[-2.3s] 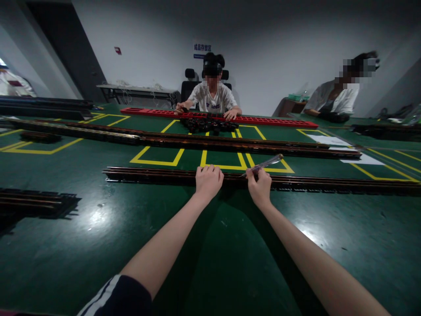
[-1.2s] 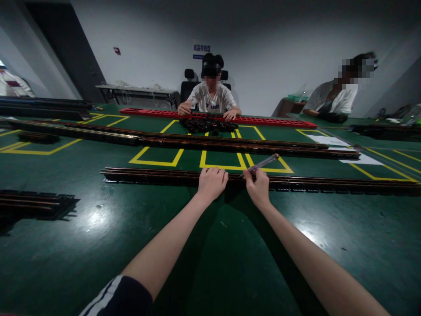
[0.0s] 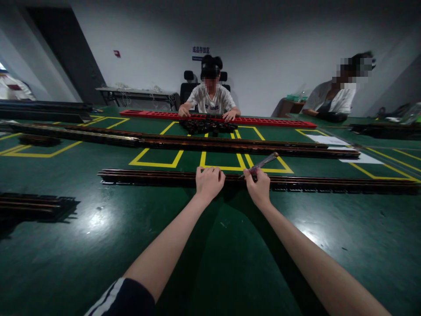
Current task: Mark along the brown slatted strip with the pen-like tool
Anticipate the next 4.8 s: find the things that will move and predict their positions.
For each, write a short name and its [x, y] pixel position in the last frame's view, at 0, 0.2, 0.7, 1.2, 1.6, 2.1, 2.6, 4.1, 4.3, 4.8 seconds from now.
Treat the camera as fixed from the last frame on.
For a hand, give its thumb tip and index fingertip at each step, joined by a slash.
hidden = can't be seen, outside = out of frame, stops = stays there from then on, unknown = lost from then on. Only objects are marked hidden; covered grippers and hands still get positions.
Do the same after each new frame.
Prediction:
long brown slatted strip: [263, 183] [261, 182] [258, 182] [258, 182] [255, 182] [255, 182] [255, 182] [250, 181] stops
left hand: [223, 171]/[221, 175] [221, 170]/[220, 174] [226, 174]/[224, 175] [227, 173]/[223, 176] [221, 170]/[220, 177] [221, 170]/[220, 177] [221, 171]/[219, 176] [230, 182]/[228, 175] [229, 181]/[228, 175] [227, 180]/[230, 174]

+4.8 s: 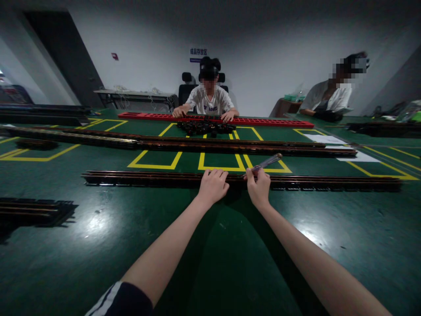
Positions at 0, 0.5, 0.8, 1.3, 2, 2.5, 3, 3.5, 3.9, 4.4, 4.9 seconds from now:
long brown slatted strip: [245, 182] [245, 182] [245, 181] [239, 181] [236, 181] stops

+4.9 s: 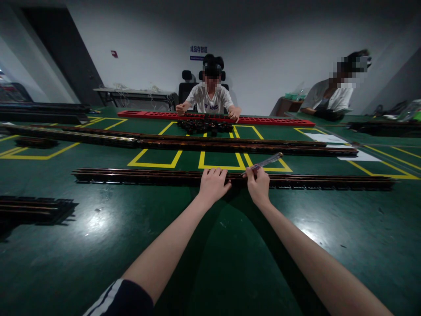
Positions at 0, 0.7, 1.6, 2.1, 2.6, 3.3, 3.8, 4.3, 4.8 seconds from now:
long brown slatted strip: [236, 179] [235, 179] [232, 179] [232, 179] [225, 178] [220, 178] stops
left hand: [231, 180]/[226, 172] [230, 180]/[227, 173] [228, 178]/[226, 175] [227, 177]/[227, 174] [221, 178]/[228, 171] [221, 177]/[227, 171] [224, 177]/[226, 171] [225, 178]/[226, 171] [232, 180]/[225, 173]

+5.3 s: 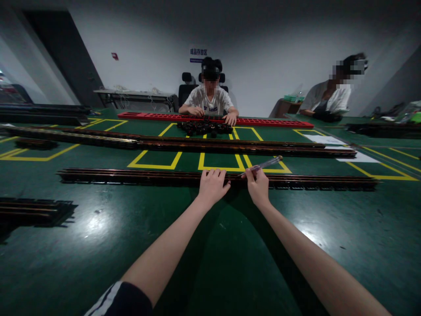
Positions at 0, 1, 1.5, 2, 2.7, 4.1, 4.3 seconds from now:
long brown slatted strip: [220, 179] [219, 179] [214, 179] [214, 179] [213, 179] [209, 179] [207, 179]
left hand: [229, 180]/[225, 173] [229, 181]/[226, 174] [224, 179]/[227, 174] [224, 179]/[226, 175] [225, 179]/[225, 175] [222, 178]/[225, 172] [220, 177]/[225, 171]

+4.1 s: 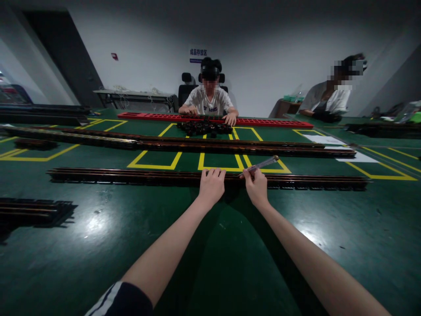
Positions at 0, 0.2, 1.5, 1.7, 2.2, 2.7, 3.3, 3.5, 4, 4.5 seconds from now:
left hand: [221, 178]/[225, 172] [220, 177]/[225, 172] [224, 179]/[226, 172] [225, 180]/[225, 172] [231, 181]/[226, 173] stops

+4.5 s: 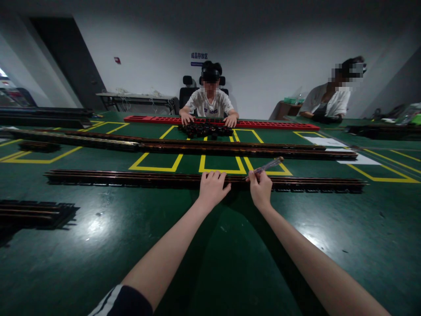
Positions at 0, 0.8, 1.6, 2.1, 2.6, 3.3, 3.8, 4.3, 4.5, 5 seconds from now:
long brown slatted strip: [207, 182] [206, 181] [201, 181] [194, 181] [192, 181] stops
left hand: [231, 182]/[226, 175] [230, 182]/[226, 175] [226, 181]/[227, 175] [221, 180]/[226, 174] [223, 181]/[226, 174] [229, 182]/[226, 174] stops

